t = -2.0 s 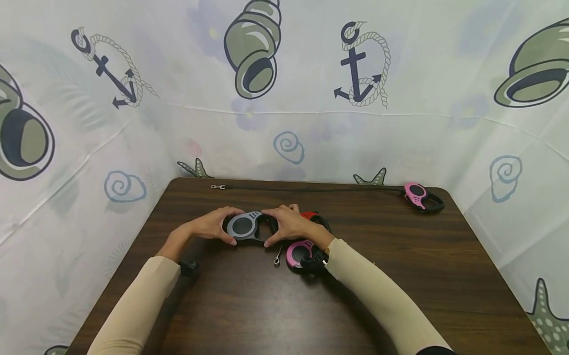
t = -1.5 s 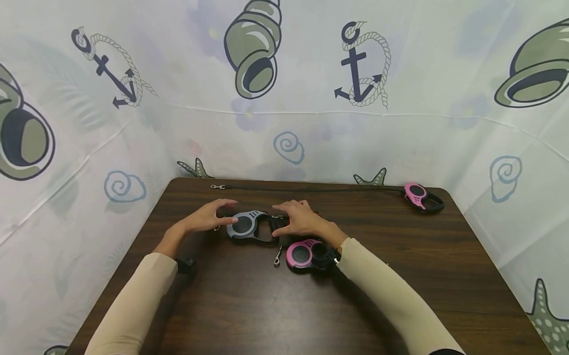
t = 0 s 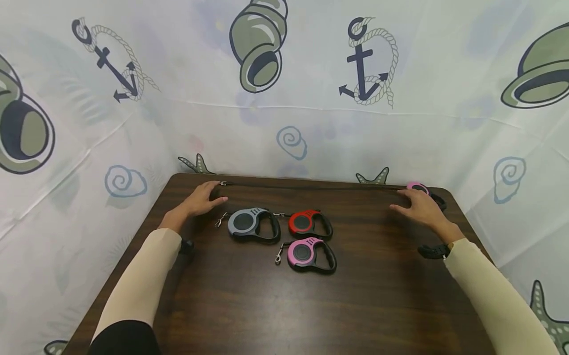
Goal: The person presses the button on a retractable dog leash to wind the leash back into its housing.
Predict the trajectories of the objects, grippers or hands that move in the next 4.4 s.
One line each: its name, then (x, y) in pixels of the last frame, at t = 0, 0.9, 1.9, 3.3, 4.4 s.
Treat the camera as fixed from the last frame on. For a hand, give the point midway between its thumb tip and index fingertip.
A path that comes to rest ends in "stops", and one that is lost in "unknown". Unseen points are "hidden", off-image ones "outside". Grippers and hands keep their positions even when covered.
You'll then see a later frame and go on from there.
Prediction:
pink and black retractable dog leash: (423, 193) (420, 196) (422, 201) (425, 207) (430, 201)
right hand: (387, 199) (408, 202) (414, 207) (419, 213) (425, 201)

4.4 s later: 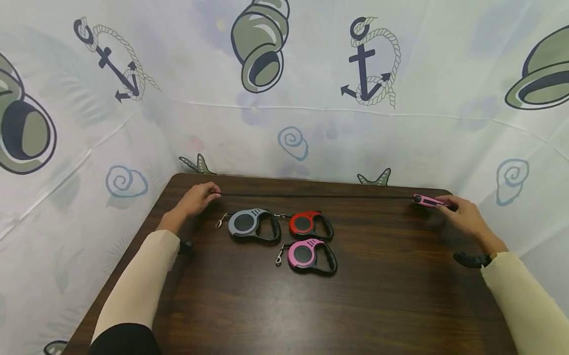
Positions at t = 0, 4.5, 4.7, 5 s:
left hand: (212, 194) (199, 191) stops

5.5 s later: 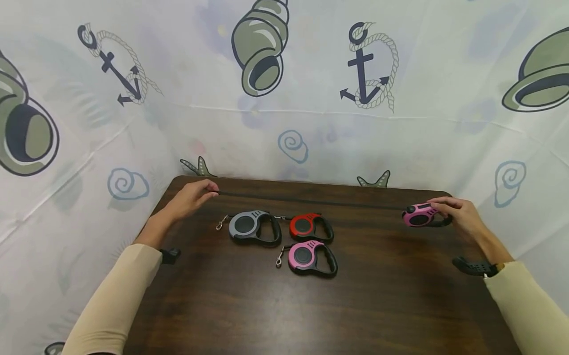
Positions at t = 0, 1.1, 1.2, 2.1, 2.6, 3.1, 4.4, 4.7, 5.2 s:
pink and black retractable dog leash: (424, 215) (412, 218) (409, 218) (395, 219) (390, 217) (378, 215) (358, 219) (352, 224) (342, 226)
left hand: (210, 193) (218, 196) (220, 197) (227, 198) (233, 199) (237, 201) (255, 208) (256, 213) (263, 217)
right hand: (423, 204) (409, 206) (406, 206) (393, 207) (387, 205) (376, 204) (358, 208) (352, 212) (341, 215)

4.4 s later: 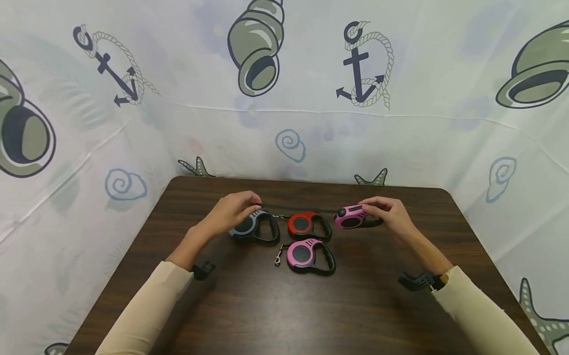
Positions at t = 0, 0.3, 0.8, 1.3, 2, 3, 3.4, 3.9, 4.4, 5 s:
pink and black retractable dog leash: (356, 217) (349, 222) (339, 224) (330, 223) (317, 224) (308, 226) (306, 226) (298, 231) (281, 235) (260, 243)
left hand: (253, 207) (254, 212) (261, 216) (265, 217) (275, 219) (279, 222) (278, 224) (274, 225) (263, 229) (242, 237)
right hand: (355, 206) (349, 210) (338, 213) (329, 212) (317, 213) (307, 215) (304, 217) (297, 219) (281, 223) (264, 232)

